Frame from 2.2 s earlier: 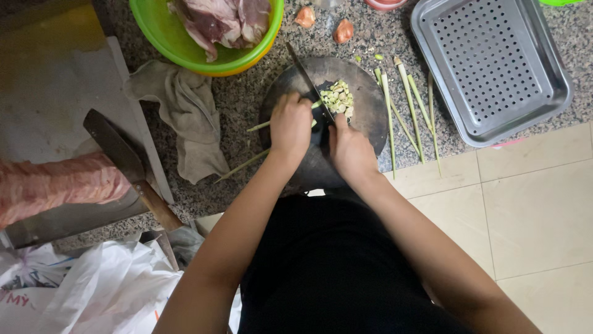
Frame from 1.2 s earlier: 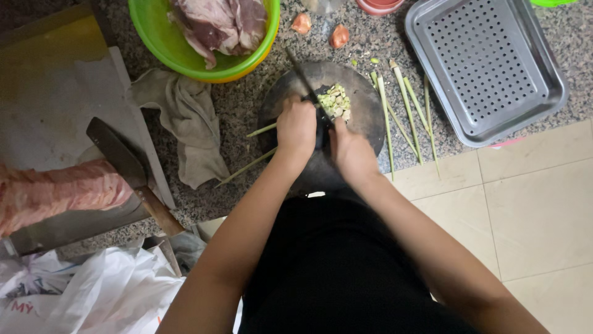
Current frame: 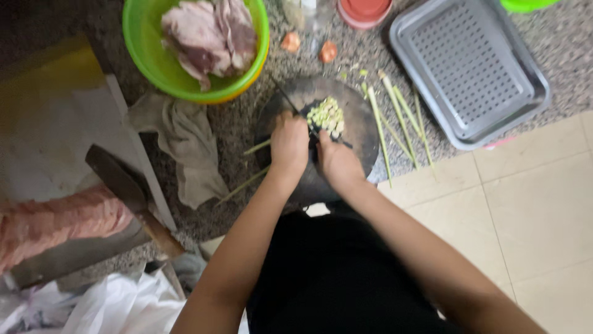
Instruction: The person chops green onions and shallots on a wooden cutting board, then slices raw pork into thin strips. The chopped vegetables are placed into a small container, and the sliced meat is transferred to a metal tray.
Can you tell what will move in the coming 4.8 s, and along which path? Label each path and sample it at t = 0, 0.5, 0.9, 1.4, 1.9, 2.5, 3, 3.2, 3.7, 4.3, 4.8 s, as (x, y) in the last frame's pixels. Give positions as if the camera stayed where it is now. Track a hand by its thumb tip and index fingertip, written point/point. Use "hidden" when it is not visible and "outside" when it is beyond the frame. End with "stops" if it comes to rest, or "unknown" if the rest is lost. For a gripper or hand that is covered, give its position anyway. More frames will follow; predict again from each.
wooden-handled cleaver: (309, 128) (319, 125) (313, 127) (313, 134) (310, 124) (319, 126) (316, 125) (318, 127) (339, 150) (361, 167) (399, 171)
lemongrass stalk: (270, 142) (268, 145) (269, 145) (270, 152) (268, 148) (279, 139) (270, 145) (266, 148) (236, 143) stops
left hand: (300, 128)/(300, 128) (302, 132)/(301, 128) (299, 133)/(301, 131) (300, 133)/(300, 132) (299, 132)/(299, 133) (300, 129)/(301, 129) (300, 128)/(301, 131) (296, 133)/(297, 130) (324, 165)/(330, 142) (349, 166)/(355, 131) (341, 137)/(331, 101)
right hand: (319, 147)/(325, 140) (331, 152)/(339, 145) (326, 151)/(332, 146) (320, 150)/(325, 144) (319, 145)/(323, 137) (330, 151)/(337, 144) (323, 147)/(328, 138) (325, 146)/(331, 138) (345, 171)/(363, 156) (363, 188)/(381, 175) (419, 202)/(417, 188)

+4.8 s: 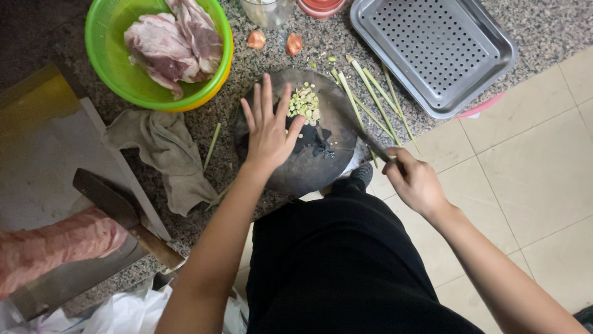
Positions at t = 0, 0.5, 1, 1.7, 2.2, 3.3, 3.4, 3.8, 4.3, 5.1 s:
wooden-handled cleaver: (367, 139) (342, 113) (354, 120) (342, 133) (327, 89) outside outside outside (323, 23) (325, 71)
lemongrass stalk: (221, 196) (237, 181) (241, 154) stops
left hand: (304, 115)/(288, 82) (268, 136)/(263, 129) (307, 112)/(272, 94) (306, 84)/(296, 72) (285, 27)/(277, 12) outside outside outside outside (256, 52)/(258, 55)
right hand: (390, 166)/(387, 153) (360, 139)/(352, 119) (369, 134)/(370, 146) (344, 142)/(345, 150) (329, 103)/(337, 109) outside/(309, 9) outside/(306, 3) outside (329, 45)/(327, 53) (332, 95)/(342, 97)

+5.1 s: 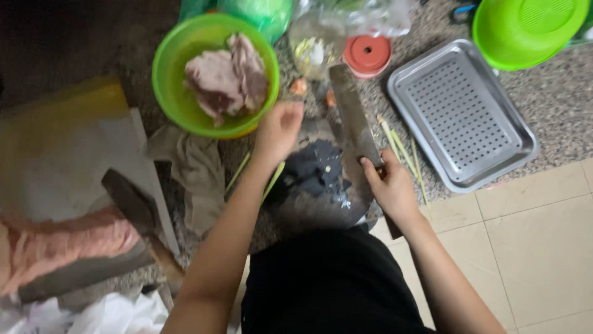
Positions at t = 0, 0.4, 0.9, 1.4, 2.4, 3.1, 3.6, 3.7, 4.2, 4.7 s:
wooden-handled cleaver: (361, 139) (346, 200) (336, 166) (317, 169) (316, 166) (320, 156) (321, 176) (321, 175) (316, 161) (319, 169)
lemongrass stalk: (270, 186) (248, 207) (263, 204) (267, 193) (273, 196) (275, 201) (276, 196) (276, 195) (278, 197) (281, 197)
left hand: (299, 109)/(300, 110) (273, 180)/(274, 173) (300, 177)/(297, 165) (304, 167)/(305, 167) (303, 168)/(304, 168) (303, 167)/(304, 168) (304, 166)/(304, 167) stops
right hand: (364, 163)/(374, 166) (364, 217)/(370, 217) (349, 196)/(353, 189) (333, 199)/(332, 173) (334, 191)/(332, 182) (329, 181)/(335, 173) (342, 206)/(340, 192) (340, 204)/(338, 192) (328, 180)/(330, 175) (336, 194)/(334, 184)

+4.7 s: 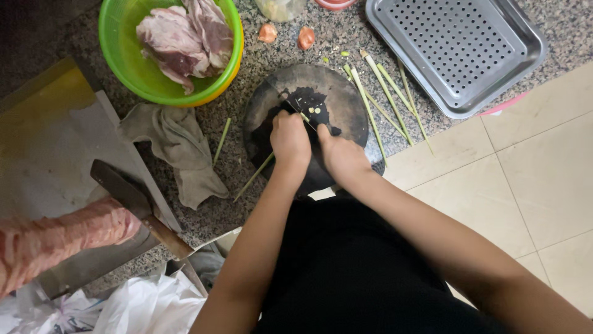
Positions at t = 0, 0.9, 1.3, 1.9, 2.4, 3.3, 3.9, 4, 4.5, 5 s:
wooden-handled cleaver: (309, 123) (305, 114) (306, 121) (308, 119) (304, 111) stops
right hand: (330, 146)/(327, 137) (319, 136)/(325, 131) (322, 141)/(322, 132) (322, 141)/(330, 137) (316, 132)/(322, 127) (314, 133)/(319, 127) (320, 133)/(326, 126) (320, 133)/(326, 124) (321, 129)/(325, 118) (319, 131)/(325, 126)

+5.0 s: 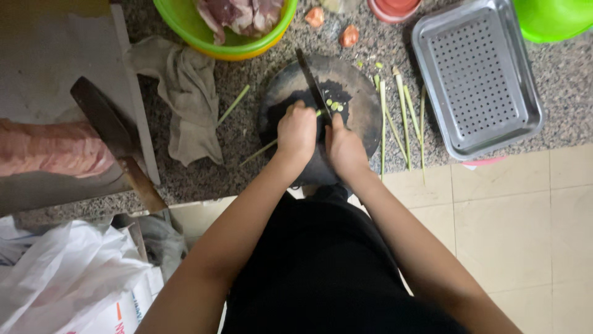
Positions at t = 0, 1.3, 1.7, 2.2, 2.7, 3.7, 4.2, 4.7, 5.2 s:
wooden-handled cleaver: (321, 102) (314, 101) (320, 100) (316, 98) (317, 105) (316, 105) (314, 105) (310, 111) (315, 107)
left hand: (307, 117)/(307, 119) (306, 116)/(306, 116) (301, 116)/(302, 117) (300, 121)/(301, 121) (303, 119)/(304, 120) (300, 121)/(301, 123) (300, 124)/(300, 126) (300, 120)/(299, 123) (295, 127)/(302, 120)
right hand: (329, 126)/(336, 124) (321, 125)/(329, 115) (328, 127)/(336, 125) (322, 122)/(330, 113) (325, 129)/(332, 121) (323, 128)/(332, 124) (319, 127)/(329, 122) (317, 133)/(325, 130) (323, 131)/(332, 127)

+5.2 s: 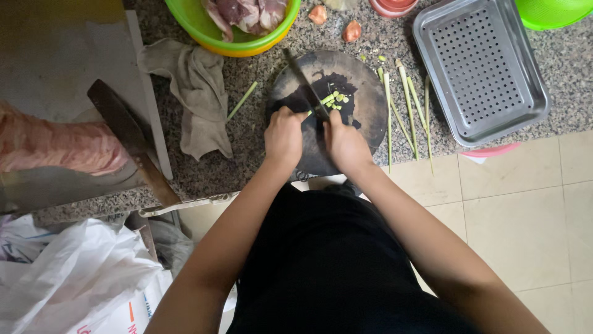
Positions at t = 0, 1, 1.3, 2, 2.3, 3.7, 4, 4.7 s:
wooden-handled cleaver: (316, 102) (304, 111) (305, 108) (306, 108) (302, 116) (341, 134) (378, 126) (389, 142)
lemongrass stalk: (288, 128) (285, 133) (285, 132) (285, 129) (285, 131) (259, 117) stops
left hand: (298, 122)/(304, 115) (292, 123)/(295, 125) (294, 124)/(295, 125) (300, 124)/(294, 124) (298, 124)/(294, 126) (336, 128)/(342, 124) (314, 97)/(317, 74) (342, 120)/(330, 82)
right hand: (325, 125)/(334, 120) (313, 131)/(320, 119) (316, 131)/(323, 122) (315, 131)/(323, 124) (310, 135)/(317, 132) (342, 153)/(357, 138) (382, 147)/(383, 143) (392, 153)/(390, 160)

